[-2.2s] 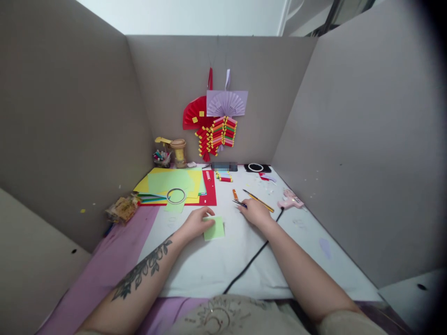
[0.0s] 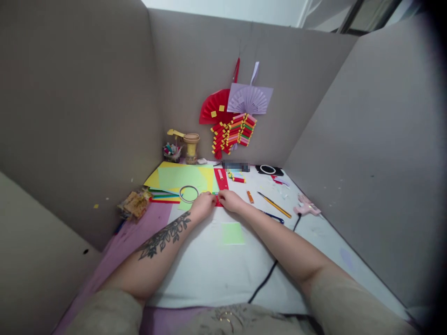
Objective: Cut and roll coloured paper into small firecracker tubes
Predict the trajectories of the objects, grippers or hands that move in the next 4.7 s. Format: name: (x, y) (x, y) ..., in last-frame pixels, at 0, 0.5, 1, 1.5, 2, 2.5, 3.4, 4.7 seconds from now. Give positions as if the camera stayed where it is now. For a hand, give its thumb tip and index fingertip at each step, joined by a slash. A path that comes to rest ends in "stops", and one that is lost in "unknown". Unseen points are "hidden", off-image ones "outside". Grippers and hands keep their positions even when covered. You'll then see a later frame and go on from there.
small light green paper square: (233, 234) (233, 234) (233, 234) (233, 234) (234, 233) (237, 226) (236, 217) (236, 201)
left hand: (213, 202)/(216, 204) (212, 201)/(215, 205) (213, 201)/(214, 204) (214, 200)/(215, 204) (227, 230)/(229, 221) (229, 214)/(229, 216) (226, 208)/(225, 211) (229, 213)/(226, 216)
right hand: (221, 200)/(219, 201) (245, 189)/(242, 190) (285, 177)/(284, 177) (288, 171)/(287, 171) (250, 210)/(247, 213) (237, 214)/(235, 217) (243, 208)/(241, 207) (239, 210)/(242, 213)

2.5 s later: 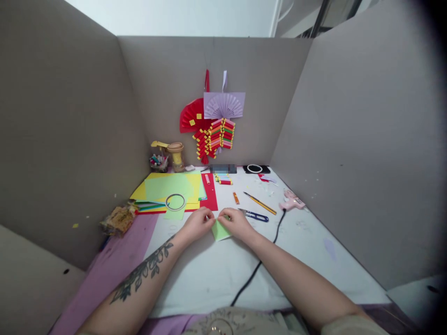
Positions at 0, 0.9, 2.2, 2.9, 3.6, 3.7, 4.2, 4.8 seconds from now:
small light green paper square: (221, 230) (219, 221) (218, 204) (212, 199) (211, 205) (211, 205) (213, 202) (215, 203)
right hand: (220, 218)/(219, 220) (225, 211)/(224, 210) (222, 213)/(225, 216) (222, 214)/(219, 214) (222, 217)/(217, 217) (222, 216)/(217, 217) (221, 217)/(218, 219) (223, 215)/(223, 220)

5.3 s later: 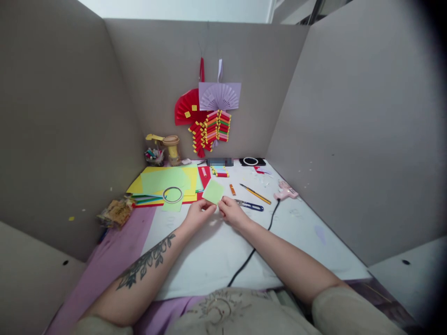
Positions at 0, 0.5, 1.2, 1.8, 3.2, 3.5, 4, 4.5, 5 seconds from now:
small light green paper square: (213, 192) (208, 194) (206, 194) (209, 198) (203, 191) (217, 204) (216, 208) (215, 212) (216, 214)
left hand: (215, 207)/(215, 210) (216, 205)/(218, 204) (211, 206)/(213, 206) (211, 208)/(212, 210) (204, 207)/(201, 211) (210, 219)/(208, 222) (206, 202)/(206, 205) (210, 206)/(213, 208) (211, 207)/(214, 209)
right hand: (217, 202)/(220, 206) (217, 203)/(219, 207) (219, 205)/(215, 206) (219, 207)/(214, 210) (255, 181)/(254, 181) (227, 195)/(224, 189) (222, 200)/(222, 194) (216, 204)/(212, 205) (217, 204)/(213, 206)

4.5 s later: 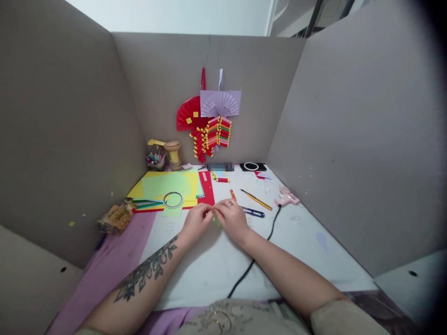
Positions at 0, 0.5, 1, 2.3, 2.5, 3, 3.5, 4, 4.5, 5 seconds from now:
small light green paper square: (216, 218) (216, 220) (201, 200) (207, 229) stops
left hand: (210, 212)/(213, 213) (212, 213)/(214, 215) (189, 200)/(190, 201) (193, 216)/(191, 222) (196, 207)/(195, 212) (206, 213)/(205, 219) (180, 209)/(184, 208) (183, 212)/(188, 212) (181, 211)/(183, 208) (203, 228)/(206, 228)
right hand: (216, 210)/(213, 210) (218, 210)/(214, 211) (260, 188)/(260, 184) (215, 217)/(209, 211) (210, 216)/(206, 207) (225, 196)/(227, 198) (214, 223)/(207, 223) (215, 223)/(206, 220) (206, 249)/(195, 231) (209, 234)/(201, 211)

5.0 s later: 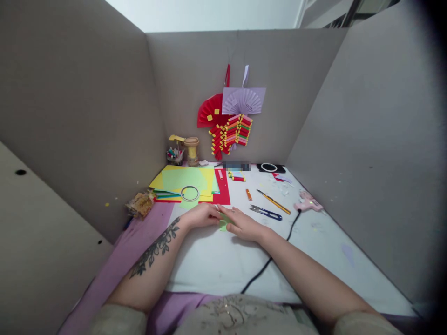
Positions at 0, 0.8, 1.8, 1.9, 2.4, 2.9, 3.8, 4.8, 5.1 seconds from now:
small yellow paper piece: hidden hidden (200, 183) (200, 183) (197, 183) (207, 192) (230, 212) (222, 206) (224, 207)
large yellow paper sheet: (207, 181) (206, 182) (200, 162) (200, 172) (190, 159) (201, 164) (214, 180) stops
left hand: (218, 222)/(222, 223) (202, 201)/(203, 199) (188, 190)/(189, 184) (194, 190)/(189, 184) (189, 184)/(189, 189) (195, 188)/(194, 184) (221, 220)/(226, 220) (216, 208)/(215, 201) (218, 213)/(219, 214)
right hand: (225, 228)/(217, 206) (213, 204)/(212, 202) (215, 160)/(209, 157) (212, 163)/(206, 160) (203, 181)/(206, 178) unknown

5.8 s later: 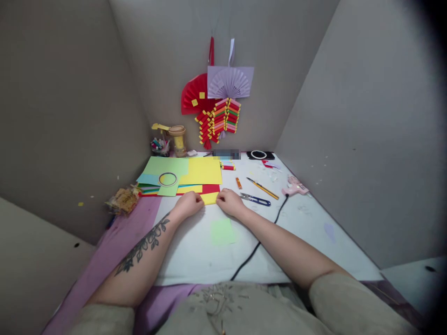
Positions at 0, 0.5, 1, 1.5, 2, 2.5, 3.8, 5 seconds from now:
yellow craft knife: (263, 188) (263, 188) (263, 188) (263, 188) (263, 188) (263, 188) (265, 177) (222, 193)
left hand: (201, 203)/(200, 208) (200, 203)/(198, 207) (199, 204)/(198, 205) (202, 202)/(207, 203) (194, 205)/(197, 207) (205, 207)/(208, 207) (200, 200)/(204, 198) (198, 201)/(203, 201)
right hand: (219, 199)/(217, 202) (219, 197)/(218, 201) (220, 198)/(218, 197) (216, 204)/(215, 207) (229, 201)/(222, 203) (216, 208)/(208, 205) (262, 177)/(261, 177) (227, 194)/(224, 192)

